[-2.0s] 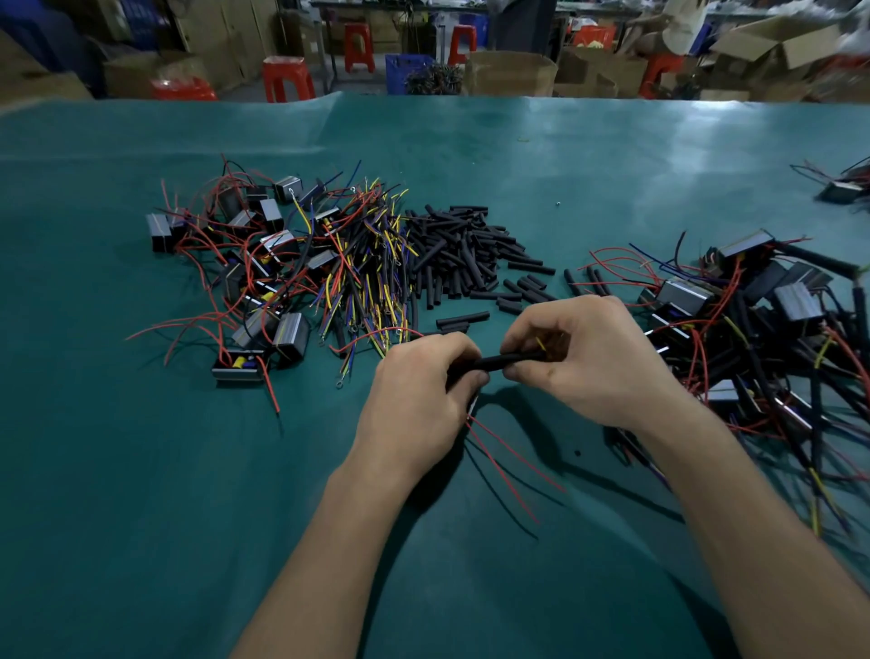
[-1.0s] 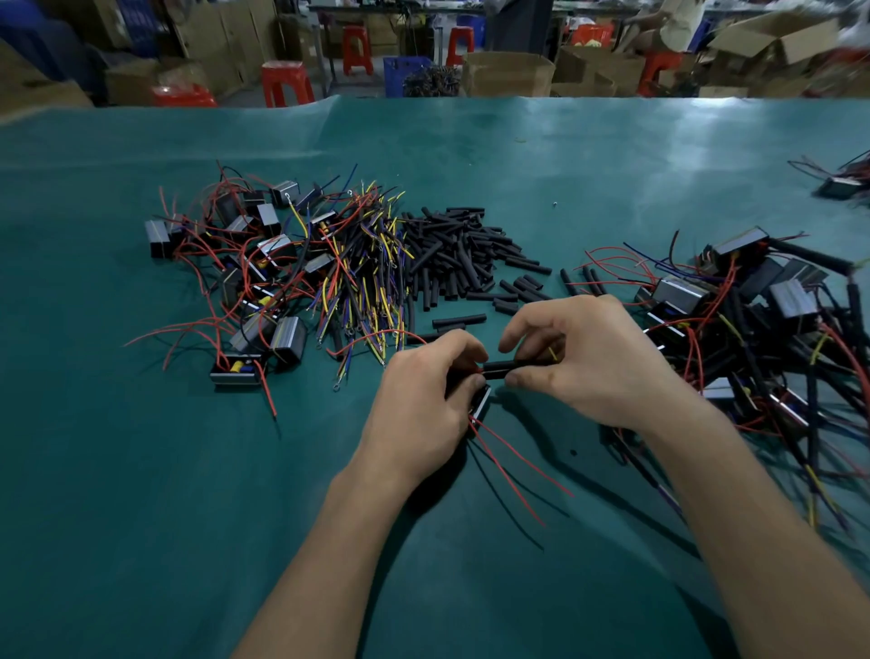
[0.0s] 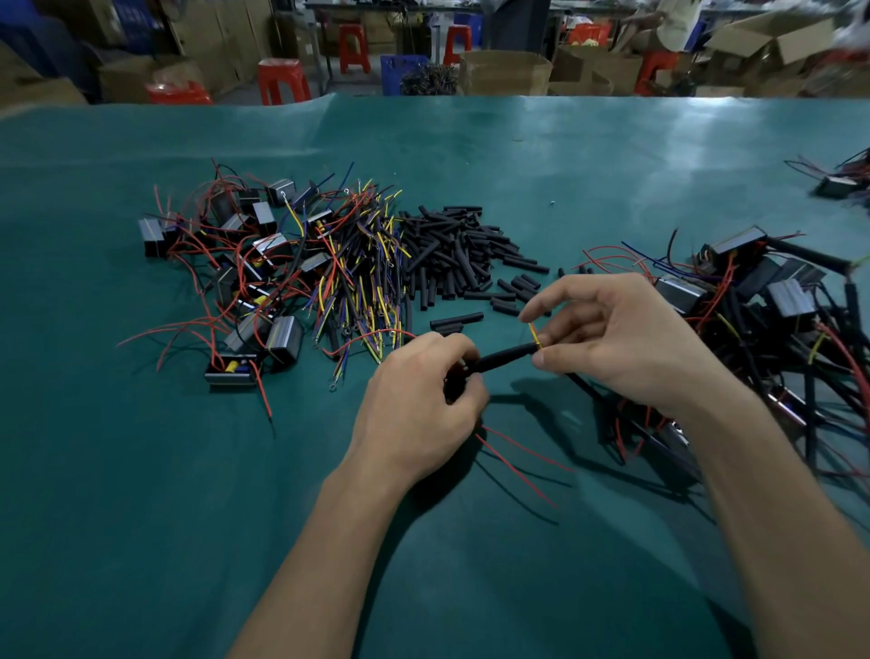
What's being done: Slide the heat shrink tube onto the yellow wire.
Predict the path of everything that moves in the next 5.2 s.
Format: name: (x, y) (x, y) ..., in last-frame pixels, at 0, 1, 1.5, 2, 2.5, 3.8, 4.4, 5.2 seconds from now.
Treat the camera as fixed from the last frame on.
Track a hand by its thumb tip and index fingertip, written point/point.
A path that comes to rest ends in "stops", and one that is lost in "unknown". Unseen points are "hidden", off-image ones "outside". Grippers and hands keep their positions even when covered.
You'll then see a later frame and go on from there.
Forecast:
pair of black electronic modules with red leads and sleeved cable: (462, 405) (454, 397) (456, 391) (453, 391) (450, 390) (450, 445) (455, 463) (465, 458)
black heat shrink tube: (500, 357) (486, 367) (483, 363) (477, 363) (476, 364) (491, 372) (492, 384) (499, 380)
left hand: (478, 373)/(476, 368) (493, 370)/(496, 362) (489, 365)/(489, 363) (492, 361)/(495, 353) (485, 366)/(488, 360) (475, 367)/(492, 365) (484, 384)/(492, 377) (495, 366)/(500, 367)
right hand: (534, 361)/(526, 320) (516, 370)/(499, 334) (510, 367)/(498, 333) (504, 367)/(491, 332) (506, 367)/(495, 332) (487, 361)/(496, 326) (498, 369)/(500, 330) (500, 363)/(508, 319)

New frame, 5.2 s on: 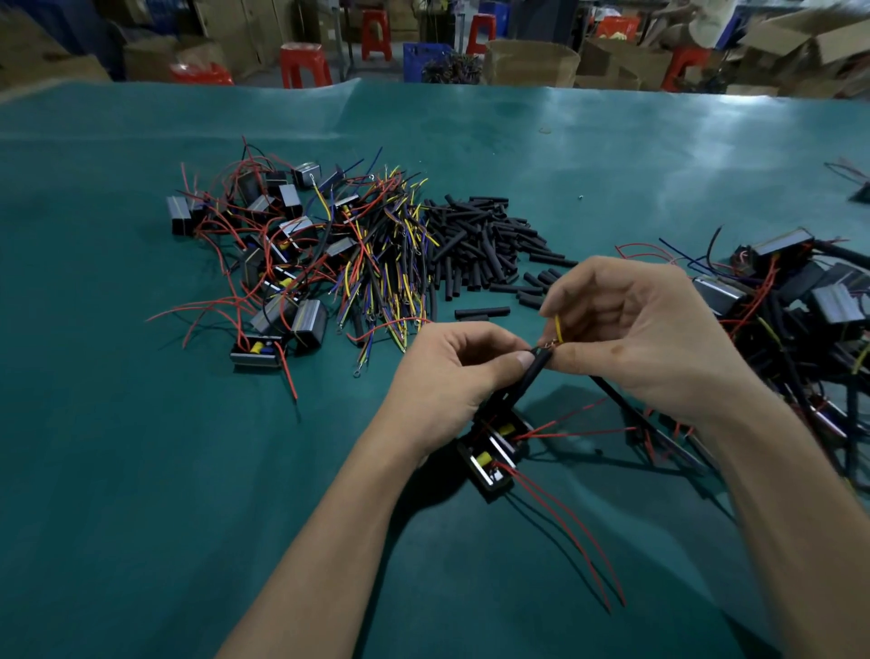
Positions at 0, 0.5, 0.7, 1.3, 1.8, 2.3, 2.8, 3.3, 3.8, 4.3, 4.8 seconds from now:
pair of black electronic modules with red leads and sleeved cable: (492, 451) (499, 460) (502, 466) (493, 449) (483, 454) (468, 456) (468, 453) (475, 453) (465, 450) (468, 444) (481, 425)
black heat shrink tube: (530, 374) (533, 376) (532, 384) (531, 375) (531, 381) (516, 390) (516, 385) (517, 385) (517, 390) (523, 393) (540, 377)
left hand: (525, 360)/(531, 361) (522, 379)/(530, 373) (527, 385)/(528, 373) (518, 367)/(531, 354) (520, 375)/(531, 366) (518, 379)/(531, 373) (524, 372)/(527, 365) (519, 374)/(524, 363) (520, 383)/(523, 372) (525, 387)/(506, 352) (502, 381)/(518, 369)
right hand: (535, 356)/(545, 312) (544, 359)/(552, 312) (538, 362)/(545, 317) (561, 367)/(549, 317) (558, 361)/(540, 329) (556, 364)/(513, 349) (533, 367)/(521, 331) (538, 368)/(527, 329) (536, 381)/(530, 341) (517, 360)/(520, 363) (548, 349)/(547, 342)

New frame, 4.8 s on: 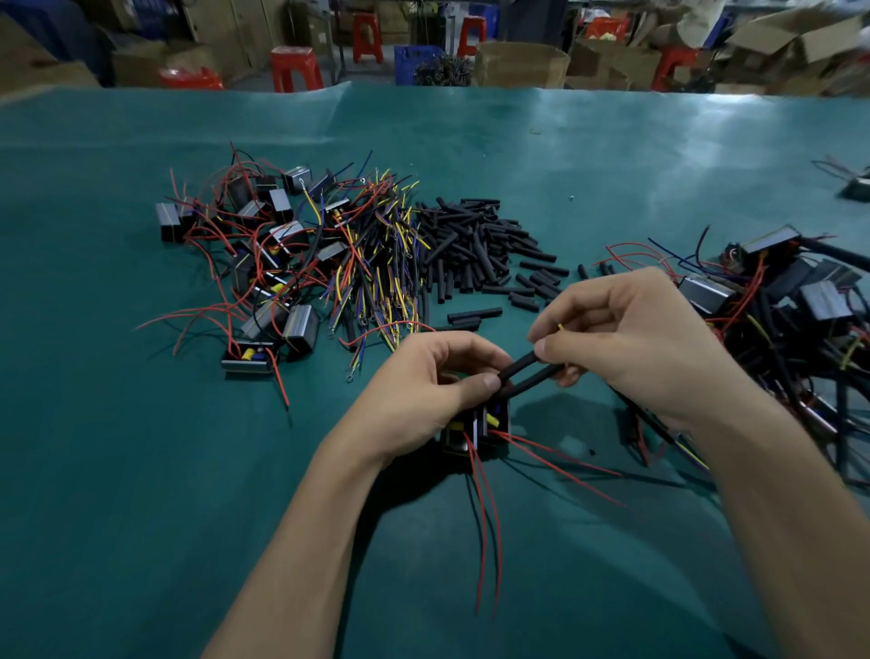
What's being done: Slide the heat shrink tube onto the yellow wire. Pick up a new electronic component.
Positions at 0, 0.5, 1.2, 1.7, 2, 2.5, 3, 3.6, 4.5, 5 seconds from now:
pair of black electronic modules with red leads and sleeved cable: (474, 428) (486, 424) (501, 425) (504, 418) (533, 393) (784, 192) (721, 263) stops
black heat shrink tube: (531, 379) (518, 390) (542, 404) (534, 392) (561, 367) outside hidden hidden hidden hidden
pair of black electronic modules with red leads: (266, 308) (266, 308) (266, 308) (266, 308) (266, 308) (266, 308) (266, 308) (252, 306) (404, 230) (516, 400)
black sleeved cable with yellow and blue wires: hidden hidden hidden hidden hidden hidden hidden hidden (353, 231) (550, 426)
left hand: (494, 384)/(510, 371) (494, 380)/(508, 372) (507, 386)/(522, 381) (502, 380)/(519, 373) (526, 371)/(539, 343) (494, 345)/(507, 336) (483, 345)/(504, 340) (406, 370)/(392, 383) (370, 336)/(386, 337) (456, 337)/(471, 338)
right hand: (539, 350)/(538, 344) (519, 369)/(530, 380) (545, 385)/(568, 394) (538, 371)/(567, 394) (578, 353)/(605, 378) outside (775, 227)/(760, 220) (228, 327)/(267, 294) (402, 112)/(370, 102) (513, 308)/(503, 303)

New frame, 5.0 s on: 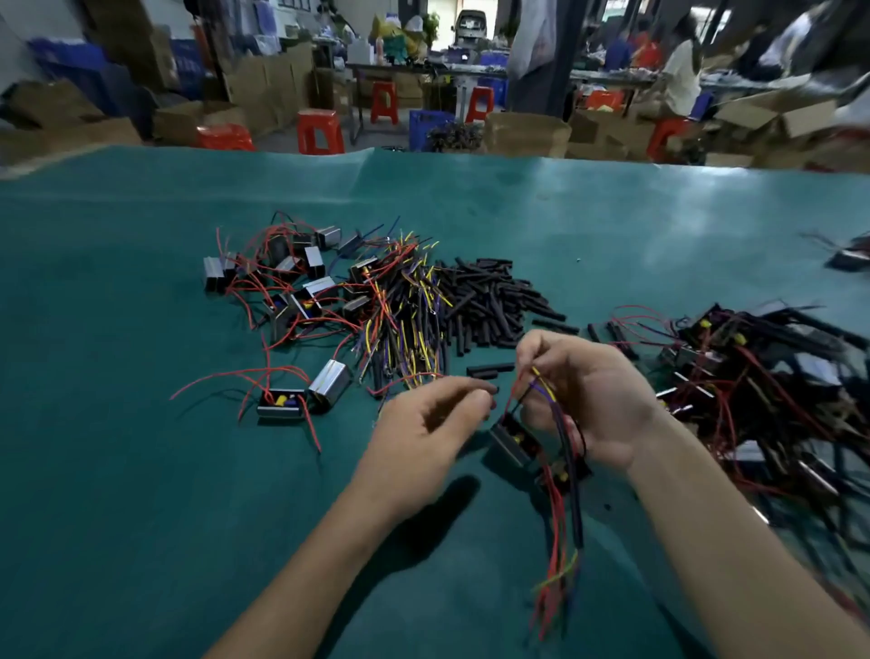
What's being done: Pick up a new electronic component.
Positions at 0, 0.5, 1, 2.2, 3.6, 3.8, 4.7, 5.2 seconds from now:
black sleeved cable with yellow and blue wires: (571, 482) (528, 456) (591, 464) (609, 428) hidden hidden hidden hidden
left hand: (482, 395)/(495, 395) (520, 389)/(517, 378) (507, 373)/(519, 385) (498, 372)/(504, 393) unknown
right hand: (535, 370)/(526, 365) (543, 357)/(541, 354) (543, 393)/(546, 385) (557, 367)/(558, 355) (410, 256)/(412, 254) (416, 294)/(436, 297) (441, 326)/(481, 309) (447, 331)/(470, 333)

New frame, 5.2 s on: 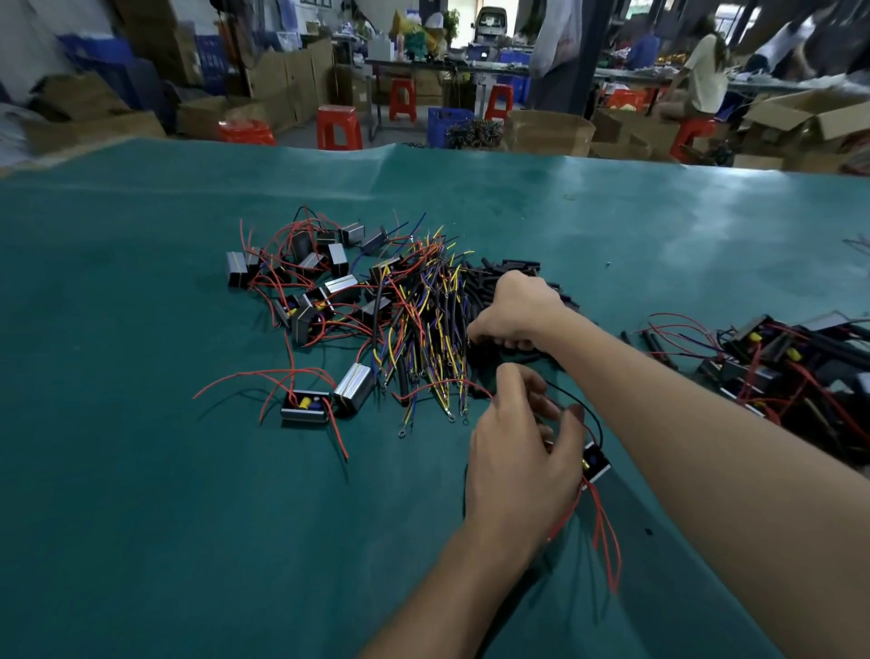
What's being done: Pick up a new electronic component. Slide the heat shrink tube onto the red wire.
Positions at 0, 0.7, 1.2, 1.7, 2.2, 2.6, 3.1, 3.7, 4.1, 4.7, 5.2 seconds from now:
pair of black electronic modules with red leads: (587, 466) (592, 474) (589, 474) (578, 474) (587, 476) (573, 489) (579, 496) (565, 507) (563, 505) (572, 506) (583, 510)
black heat shrink tube: hidden hidden (538, 364) (567, 353) (578, 357) (583, 366) (628, 351) (621, 364) (612, 366) (610, 376) (574, 399)
left hand: (578, 406)/(552, 395) (542, 402)/(544, 391) (530, 401)/(534, 384) (528, 393)/(530, 379) (557, 387)/(570, 390) (570, 399)/(580, 379) (572, 402)/(585, 407) (567, 403)/(582, 420) (566, 401)/(578, 417) (565, 425)/(585, 402) (569, 439)/(576, 397)
right hand: (474, 334)/(498, 337) (530, 383)/(529, 378) (542, 370)/(561, 371) (568, 376)/(559, 373) (571, 376)/(573, 396) (561, 381)/(566, 388) (607, 352)/(600, 354) (609, 373)/(595, 366) (600, 379)/(584, 367) (591, 387)/(583, 388) (548, 414)/(562, 421)

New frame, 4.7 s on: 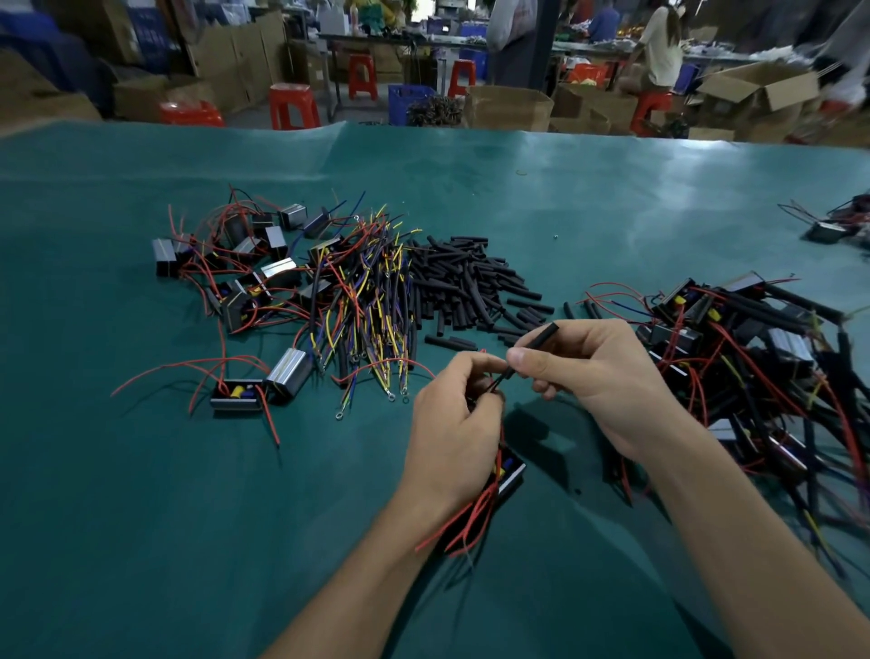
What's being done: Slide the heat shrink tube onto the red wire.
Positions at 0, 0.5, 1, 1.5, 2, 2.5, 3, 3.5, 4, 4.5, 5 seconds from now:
pair of black electronic modules with red leads: (503, 473) (515, 475) (513, 480) (501, 471) (501, 472) (503, 471) (502, 469) (514, 464) (513, 460) (502, 455) (486, 444)
black heat shrink tube: (534, 344) (504, 369) (494, 388) (486, 378) (488, 376) (496, 376) (497, 373) (506, 366) (508, 361) (512, 357) (482, 343)
left hand: (496, 395)/(515, 371) (502, 408)/(507, 367) (500, 434)/(507, 369) (495, 378)/(489, 379) (503, 376)/(492, 376) (507, 381)/(497, 376) (504, 379)/(498, 373) (509, 380)/(506, 390) (518, 382)/(495, 384) (514, 369)/(508, 379) (490, 360)/(493, 360)
right hand: (515, 355)/(511, 357) (480, 385)/(493, 392) (470, 412)/(484, 415) (489, 404)/(494, 397) (497, 372)/(497, 373) (504, 363)/(513, 376) (510, 353)/(517, 361) (521, 338)/(525, 350) (519, 336)/(520, 347) (535, 326)/(537, 341) (541, 320)/(544, 323)

